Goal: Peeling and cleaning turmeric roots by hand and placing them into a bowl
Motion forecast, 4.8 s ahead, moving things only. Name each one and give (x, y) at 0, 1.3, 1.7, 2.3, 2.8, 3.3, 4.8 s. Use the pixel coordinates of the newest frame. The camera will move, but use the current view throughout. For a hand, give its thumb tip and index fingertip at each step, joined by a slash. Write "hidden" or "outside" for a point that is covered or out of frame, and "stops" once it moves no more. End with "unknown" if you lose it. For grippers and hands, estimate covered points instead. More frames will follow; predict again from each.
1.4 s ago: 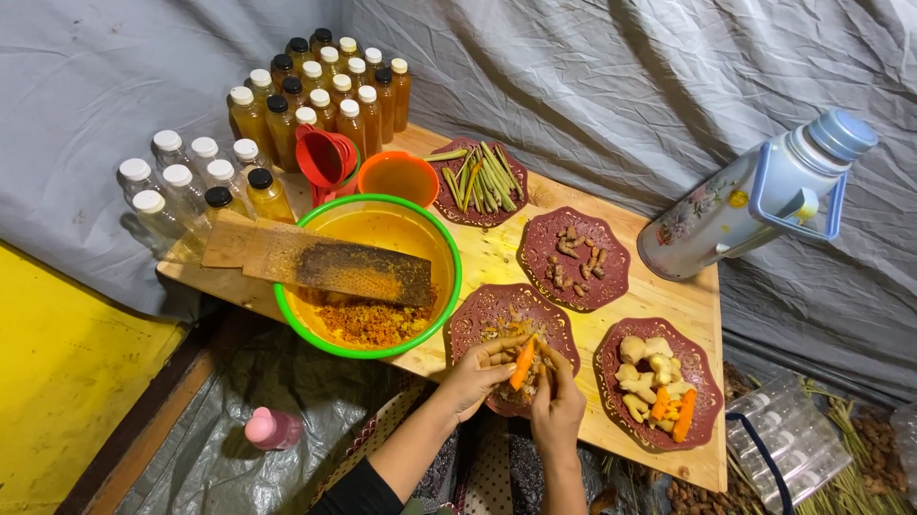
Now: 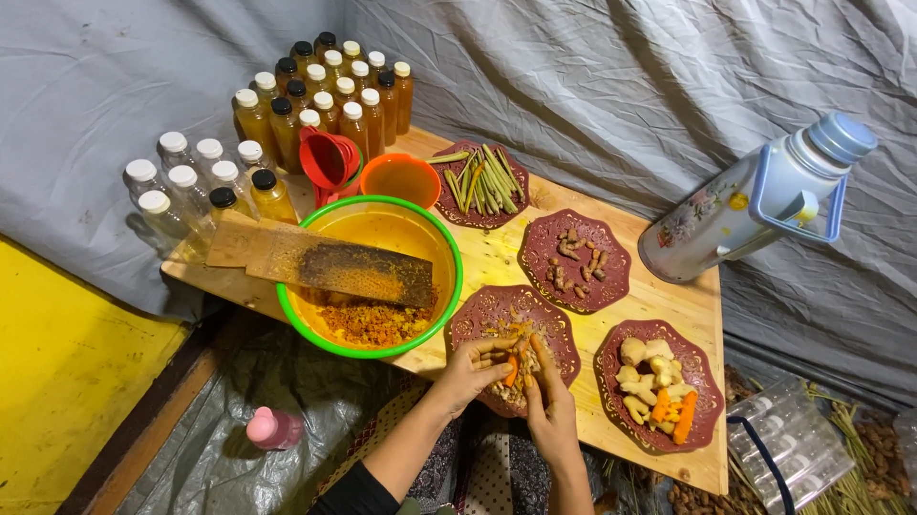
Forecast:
small knife with orange handle: (527, 370) (532, 360) (536, 357) (540, 360) (539, 358) (544, 362) (531, 376)
left hand: (510, 372)/(515, 339) (510, 377)/(515, 346) (505, 383)/(519, 348) (508, 383)/(523, 360) (509, 380)/(522, 356) (505, 375)/(514, 344) (515, 378)/(516, 338)
right hand: (526, 382)/(535, 335) (537, 376)/(543, 338) (542, 377)/(540, 340) (544, 372)/(543, 346) (543, 376)/(546, 345) (545, 370)/(547, 341) (534, 384)/(540, 351)

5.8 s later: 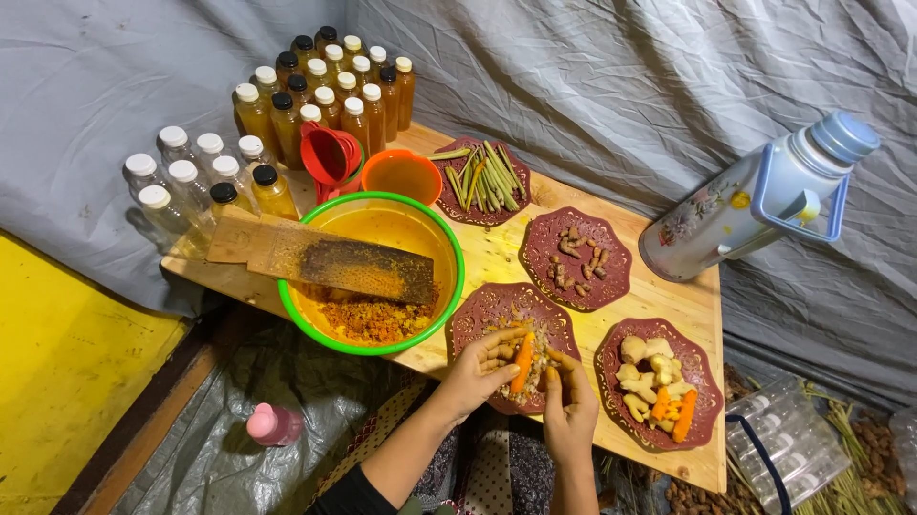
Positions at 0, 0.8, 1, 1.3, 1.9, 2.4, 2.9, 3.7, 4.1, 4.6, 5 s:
small knife with orange handle: (546, 369) (544, 380) (544, 380) (543, 380) (540, 368) (535, 378) (528, 382) (535, 385) (535, 384) (536, 386) hidden
left hand: (515, 377)/(523, 329) (513, 368)/(528, 346) (513, 370)/(528, 348) (515, 370)/(529, 344) (517, 368)/(524, 339) (507, 362)/(516, 339) (513, 372)/(522, 340) (521, 374)/(527, 337) (520, 374)/(535, 347) (522, 377)/(538, 356) (525, 370)/(519, 346)
right hand: (549, 375)/(548, 351) (550, 383)/(544, 355) (550, 385)/(544, 358) (551, 385)/(543, 358) (544, 377)/(543, 351) (543, 373)/(540, 345) (532, 392)/(536, 355) (533, 400)/(538, 363) (536, 401)/(540, 365) (535, 404)/(542, 367) (543, 400)/(549, 368)

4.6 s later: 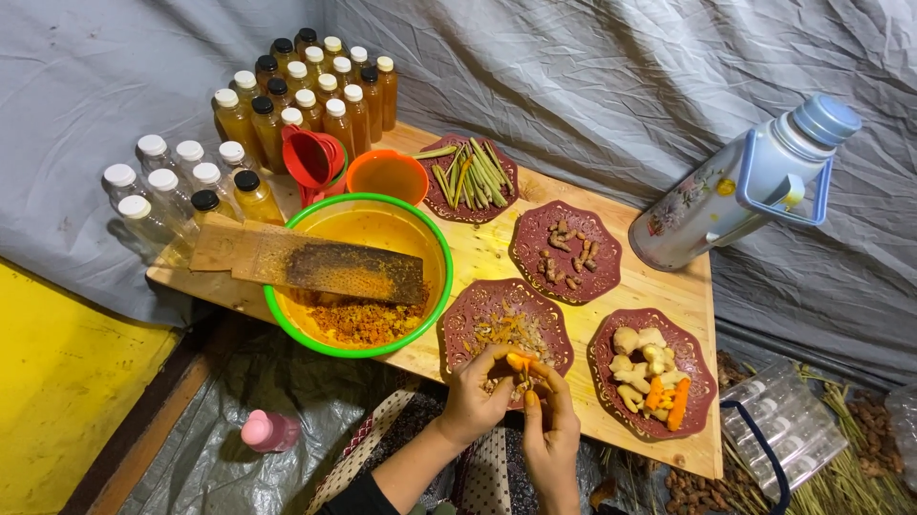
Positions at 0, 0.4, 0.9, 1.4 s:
left hand: (512, 375)/(527, 354) (515, 368)/(508, 344) (507, 372)/(509, 348) (513, 374)/(516, 354)

